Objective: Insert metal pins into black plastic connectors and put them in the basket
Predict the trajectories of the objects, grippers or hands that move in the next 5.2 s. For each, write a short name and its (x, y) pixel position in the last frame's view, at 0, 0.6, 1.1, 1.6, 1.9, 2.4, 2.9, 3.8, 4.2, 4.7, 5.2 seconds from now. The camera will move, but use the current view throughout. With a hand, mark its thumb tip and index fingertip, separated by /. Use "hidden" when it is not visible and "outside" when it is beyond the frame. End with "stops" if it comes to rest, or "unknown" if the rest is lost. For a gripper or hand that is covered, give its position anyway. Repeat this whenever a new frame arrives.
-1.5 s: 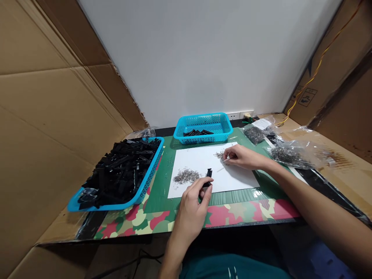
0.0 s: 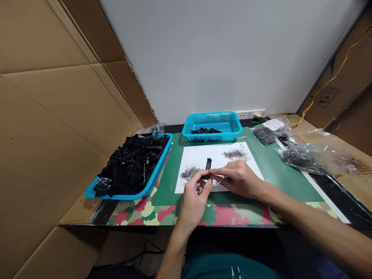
black plastic connector: (208, 169) (211, 173) (218, 178) (218, 181) (219, 180) (219, 181) (218, 180) (219, 174) (220, 179) stops
thin metal insertion tool: (220, 182) (229, 156) (227, 168) (224, 172) (225, 172) (224, 171) (225, 170) (225, 153) (225, 158) (222, 159) (222, 162)
left hand: (213, 178)/(214, 174) (212, 176)/(212, 170) (219, 182)/(218, 184) (219, 183)/(218, 188) (219, 184)/(218, 187) (220, 185)/(220, 187) (220, 183)/(220, 185) (217, 180)/(218, 182) (219, 184)/(221, 184) (217, 181)/(218, 187) (216, 179)/(216, 183)
right hand: (215, 176)/(209, 176) (222, 159)/(224, 165) (225, 171)/(227, 174) (227, 172)/(224, 173) (224, 173)/(225, 176) (227, 172)/(225, 175) (223, 171)/(225, 176) (215, 158)/(222, 162) (220, 165)/(224, 168) (218, 167)/(223, 168) (217, 161)/(223, 165)

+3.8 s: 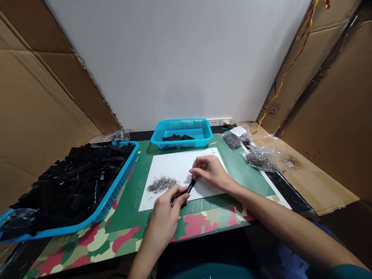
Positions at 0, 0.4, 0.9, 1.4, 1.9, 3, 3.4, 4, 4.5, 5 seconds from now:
thin metal insertion tool: (196, 164) (196, 169) (193, 170) (193, 173) hidden (195, 181) (197, 182) (198, 181) (195, 170) (194, 170)
left hand: (188, 193)/(190, 195) (189, 198)/(193, 197) (188, 195)/(189, 201) (187, 193)/(188, 196) (186, 192)/(187, 199) (191, 200)/(187, 202) (192, 201)/(190, 201) (188, 200)/(191, 200) stops
right hand: (186, 170)/(193, 174) (191, 176)/(196, 179) (190, 178)/(195, 180) (188, 173)/(195, 176) (188, 176)/(193, 176) (197, 178)/(199, 182) (198, 183)/(201, 186) (199, 183)/(203, 188) (193, 175)/(191, 178) (187, 175)/(197, 175)

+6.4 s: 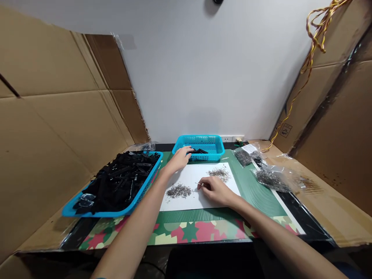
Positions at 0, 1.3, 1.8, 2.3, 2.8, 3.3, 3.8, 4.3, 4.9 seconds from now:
black plastic connector: hidden (108, 165) (175, 193) (181, 197) (186, 193) (187, 192) (186, 192) (187, 190) (189, 189)
thin metal insertion tool: (201, 185) (200, 184) (199, 185) (200, 185) (201, 189) (200, 191) (197, 188) (197, 193) (197, 192)
left hand: (191, 152)/(195, 150) (111, 156)/(104, 155) (179, 178)/(178, 176) (185, 184)/(183, 184) (190, 192)/(190, 186) (194, 194)/(197, 195) (194, 193)/(197, 194) (190, 190)/(194, 194) (193, 190)/(193, 198)
right hand: (203, 188)/(198, 190) (200, 189)/(198, 190) (199, 192)/(197, 191) (198, 189)/(197, 190) (202, 192)/(202, 190) (199, 192)/(201, 193) (193, 189)/(193, 191) (195, 194)/(190, 194) (190, 194)/(191, 194)

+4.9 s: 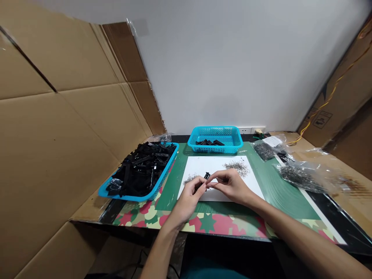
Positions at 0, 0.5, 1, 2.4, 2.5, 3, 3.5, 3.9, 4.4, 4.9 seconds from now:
black plastic connector: (205, 180) (202, 178) (204, 179) (210, 181) (210, 182) (206, 188) (213, 190) (212, 193) stops
thin metal insertion tool: (213, 183) (215, 180) (213, 190) (213, 187) (212, 186) (212, 187) (215, 175) (214, 174) (213, 176) (213, 179)
left hand: (208, 182)/(209, 189) (202, 180)/(207, 177) (210, 188)/(202, 177) (205, 183)/(210, 179) (204, 183)/(210, 180) (208, 189)/(206, 187) (212, 195)/(211, 191) (212, 197)/(213, 191) stops
right hand: (206, 185)/(206, 185) (212, 179)/(210, 181) (214, 188)/(213, 195) (211, 187)/(207, 188) (212, 186)/(207, 186) (214, 187)/(212, 189) (215, 178)/(209, 180) (208, 182)/(208, 178) (208, 185)/(212, 191) (209, 187)/(211, 193)

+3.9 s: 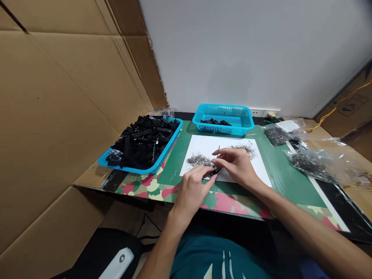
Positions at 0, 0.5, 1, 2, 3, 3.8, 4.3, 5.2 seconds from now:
black plastic connector: (214, 172) (212, 173) (212, 173) (203, 157) (208, 162) (213, 160) (208, 159) (217, 169)
thin metal insertion tool: (219, 153) (218, 155) (217, 158) (219, 160) (239, 150) (221, 162) (220, 162) (228, 159)
left hand: (214, 175)/(215, 170) (215, 175)/(217, 170) (214, 175)/(217, 171) (203, 164)/(211, 161) (208, 168)/(213, 169) (218, 162)/(219, 166) (211, 162)/(213, 167) (217, 173)/(222, 166)
right hand: (211, 161)/(212, 157) (212, 163)/(216, 169) (212, 166)/(214, 172) (219, 163)/(217, 164) (237, 154)/(235, 155) (216, 166)/(218, 165) (216, 162)/(215, 166) (229, 163)/(228, 166)

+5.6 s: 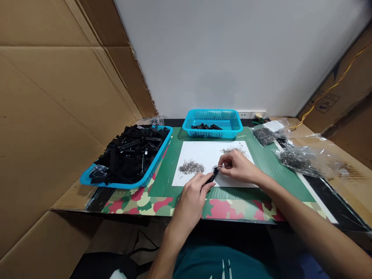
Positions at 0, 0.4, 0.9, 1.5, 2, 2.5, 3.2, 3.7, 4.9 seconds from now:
thin metal insertion tool: (220, 167) (221, 166) (221, 169) (222, 167) (224, 152) (221, 157) stops
right hand: (223, 169)/(223, 173) (224, 170)/(224, 174) (225, 170)/(224, 174) (223, 170)/(222, 174) (218, 157)/(219, 161) (216, 160)/(219, 165) (217, 160)/(220, 164) (215, 162)/(219, 166) (215, 161)/(220, 168)

